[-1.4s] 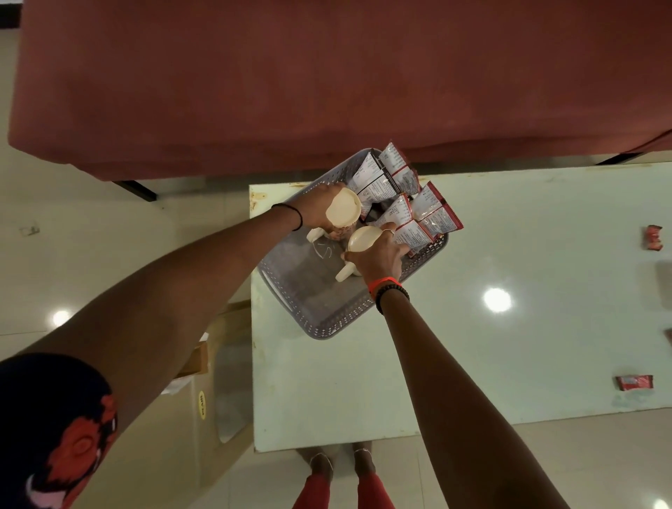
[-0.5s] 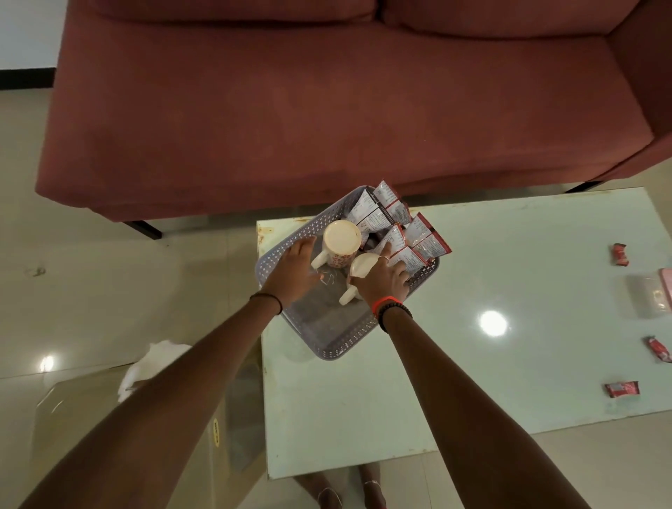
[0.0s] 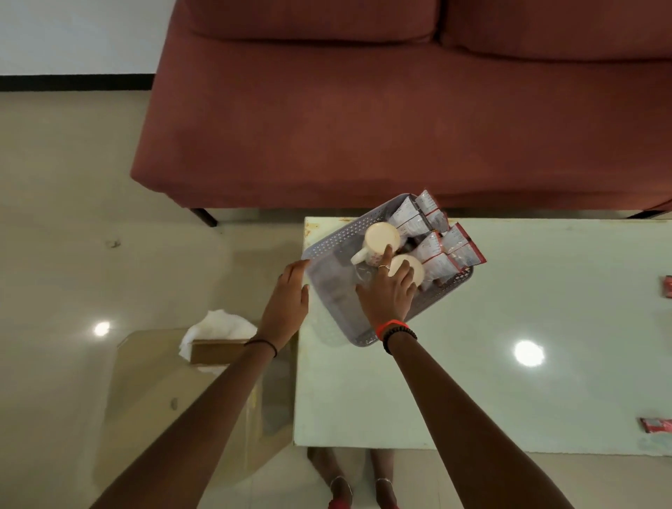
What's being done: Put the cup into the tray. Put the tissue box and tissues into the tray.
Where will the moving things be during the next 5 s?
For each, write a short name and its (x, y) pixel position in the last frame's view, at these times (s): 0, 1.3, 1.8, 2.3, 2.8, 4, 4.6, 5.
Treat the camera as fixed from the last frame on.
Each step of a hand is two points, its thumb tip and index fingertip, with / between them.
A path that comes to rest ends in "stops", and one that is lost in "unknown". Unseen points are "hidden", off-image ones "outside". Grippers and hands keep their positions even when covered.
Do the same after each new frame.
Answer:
wooden tissue holder: (217, 353) (216, 352) (248, 317) (335, 293) (358, 291) (350, 281) (353, 285) (353, 285)
left hand: (304, 284)/(308, 258) (188, 360)/(196, 337) (219, 322)/(231, 298) (314, 286)/(328, 266) (341, 274)/(360, 266) (301, 272)/(304, 250) (207, 377)/(210, 385) (211, 357)/(215, 366)
right hand: (357, 281)/(393, 249) (249, 353)/(239, 336) (278, 333)/(270, 307) (353, 316)/(359, 295) (367, 310)/(380, 295) (358, 289)/(368, 287) (255, 324)/(261, 325) (231, 333)/(246, 323)

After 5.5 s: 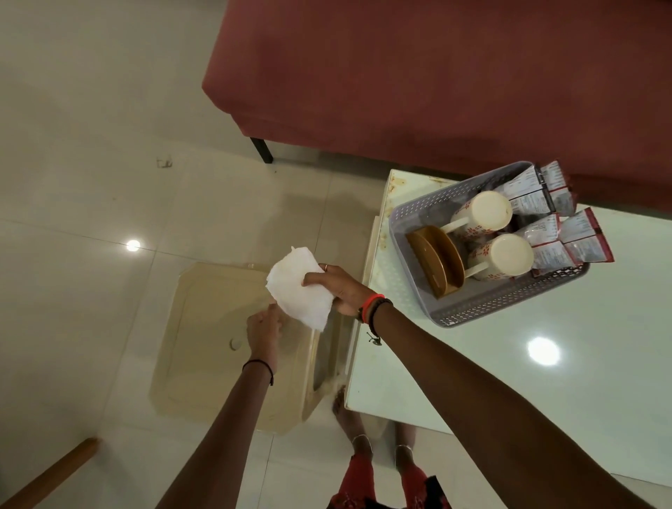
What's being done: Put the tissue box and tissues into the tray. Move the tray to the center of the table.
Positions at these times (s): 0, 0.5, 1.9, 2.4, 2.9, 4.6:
white tissues: (300, 288) (386, 304) (507, 342) (469, 310) (454, 258) (436, 256)
left hand: (275, 301)/(284, 317) (377, 296)/(362, 271) (499, 308)/(482, 300) (456, 285)/(439, 267) (440, 232)/(434, 233) (411, 268)/(407, 271)
right hand: (303, 282)/(300, 276) (391, 301)/(391, 278) (532, 350)/(531, 348) (502, 324)/(502, 316) (468, 287)/(468, 272) (594, 202)/(584, 209)

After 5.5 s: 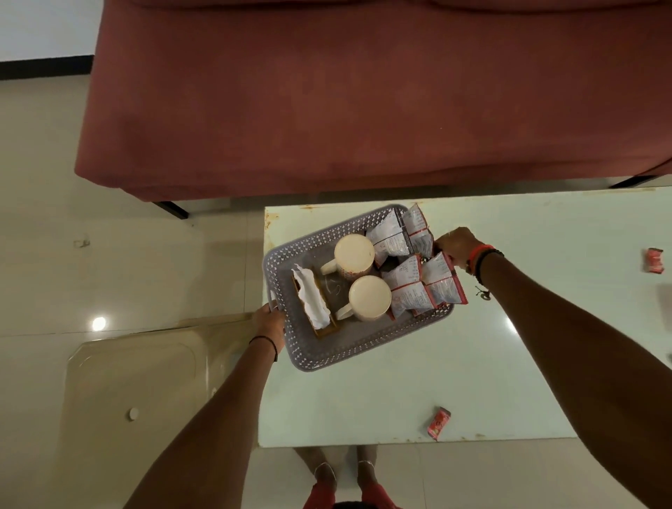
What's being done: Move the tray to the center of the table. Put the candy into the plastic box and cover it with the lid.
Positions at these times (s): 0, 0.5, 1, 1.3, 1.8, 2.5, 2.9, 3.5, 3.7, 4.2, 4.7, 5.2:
cream floral mug: (354, 256) (374, 300) (430, 348) (485, 359) (572, 325) (546, 277) (530, 271) (536, 271) stops
cream floral mug: (370, 297) (382, 355) (431, 419) (486, 431) (581, 387) (554, 324) (540, 317) stops
wooden tissue holder: (316, 302) (320, 351) (358, 407) (411, 416) (512, 367) (495, 307) (481, 302) stops
white tissues: (311, 297) (310, 337) (348, 384) (398, 394) (500, 355) (490, 301) (479, 297) (489, 296) stops
gray perforated tray: (357, 288) (371, 343) (424, 410) (485, 423) (579, 370) (546, 307) (530, 300) stops
left hand: (287, 312)/(289, 304) (279, 346)/(284, 347) (310, 387)/(309, 374) (361, 392)/(355, 376) (467, 352)/(459, 347) (463, 301)/(456, 297) (458, 299)/(443, 293) (459, 302)/(434, 288) (481, 310)/(455, 296) (640, 314)/(618, 302) outside outside
right hand: (436, 252)/(442, 254) (473, 317)/(475, 319) (552, 389)/(556, 396) (621, 402)/(621, 410) outside (645, 304)/(638, 307) (629, 293)/(616, 298) (649, 287)/(639, 289) (669, 296)/(654, 301) outside outside outside

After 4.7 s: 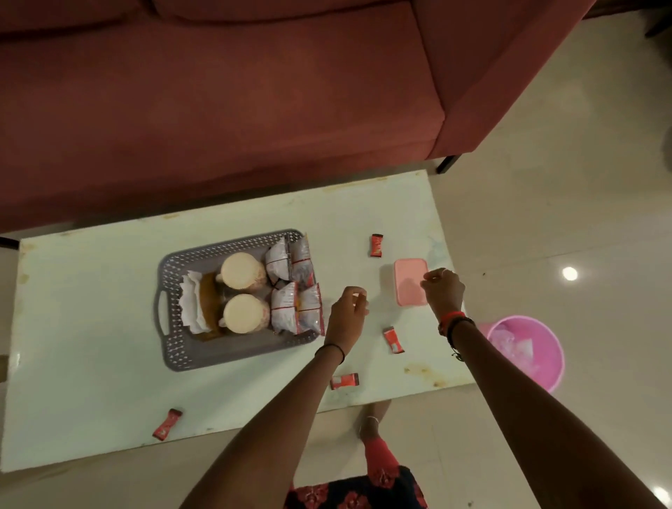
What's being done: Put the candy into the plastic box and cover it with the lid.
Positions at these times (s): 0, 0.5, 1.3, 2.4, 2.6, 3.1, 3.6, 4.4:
pink plastic lid: (411, 281) (412, 281) (412, 283) (350, 287) (342, 282) stops
red wrapped candy: (393, 340) (393, 340) (393, 340) (393, 340) (393, 340) (387, 331) (384, 327) (416, 288)
red wrapped candy: (344, 381) (344, 381) (344, 381) (344, 381) (344, 381) (346, 377) (350, 372) (404, 279)
left hand: (364, 295)/(366, 295) (400, 273)/(389, 273) (399, 274)/(397, 282) (365, 362)/(359, 349) (356, 377)/(355, 356) (344, 368)/(341, 361) (347, 361)/(342, 365) (402, 274)/(401, 283)
right hand: (430, 283)/(425, 277) (414, 280)/(420, 257) (415, 282)/(422, 256) (365, 295)/(362, 287) (358, 304)/(354, 297) (392, 333)/(388, 319) (385, 317)/(383, 315) (433, 282)/(425, 279)

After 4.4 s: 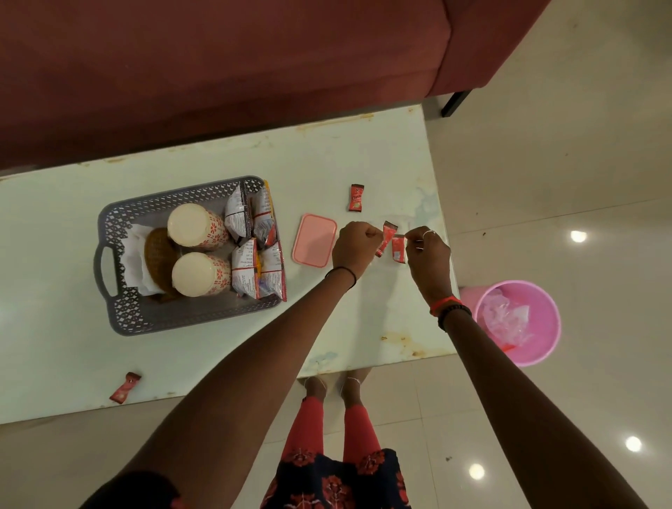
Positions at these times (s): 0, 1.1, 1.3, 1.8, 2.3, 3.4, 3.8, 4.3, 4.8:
pink plastic lid: (314, 240) (314, 240) (314, 240) (314, 240) (314, 240) (314, 240) (316, 234) (320, 231) (351, 234)
red wrapped candy: (356, 197) (356, 197) (356, 197) (356, 197) (353, 198) (420, 206) (400, 227) (399, 233) hidden
red wrapped candy: (125, 387) (125, 377) (125, 375) (96, 332) (282, 233) (381, 232) (382, 236) (382, 236) hidden
left hand: (381, 232)/(379, 243) (135, 381)/(120, 367) (129, 381)/(122, 374) (113, 322)/(99, 311) (290, 235)/(282, 226) (389, 237)/(383, 225) (335, 242)/(311, 218) (337, 248)/(306, 220) (359, 238)/(362, 226)
right hand: (417, 242)/(408, 238) (341, 215)/(338, 213) (345, 209)/(343, 208) (372, 197)/(364, 192) (352, 204)/(353, 191) (426, 210)/(429, 209) (403, 226)/(409, 230) (429, 243)/(423, 240) (389, 238)/(384, 242)

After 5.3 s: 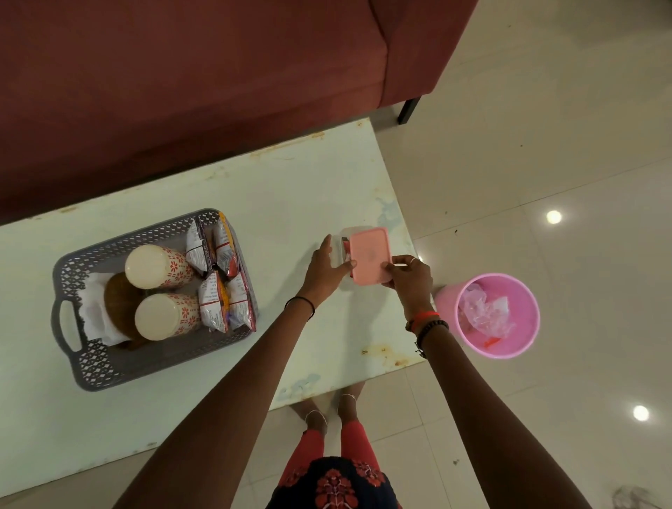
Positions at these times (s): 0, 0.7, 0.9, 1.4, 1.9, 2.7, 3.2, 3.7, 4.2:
pink plastic lid: (370, 256) (360, 251) (361, 251) (361, 250) (360, 250) (362, 251) (355, 251) (318, 252) (265, 263)
clear plastic box: (354, 253) (354, 253) (354, 253) (357, 254) (358, 255) (360, 257) (354, 256) (321, 257) (273, 267)
left hand: (353, 260)/(328, 236) (343, 264)/(337, 237) (355, 276)/(346, 232) (354, 265)/(347, 234) (358, 262)/(351, 230) (351, 277)/(348, 277) (346, 279)/(347, 281) (311, 278)/(316, 282) (281, 299)/(301, 300)
right hand: (386, 266)/(389, 263) (379, 257)/(381, 264) (380, 258)/(382, 264) (380, 257)/(385, 234) (384, 251)/(377, 222) (385, 264)/(385, 255) (379, 265)/(378, 257) (345, 269)/(340, 259) (295, 275)/(290, 267)

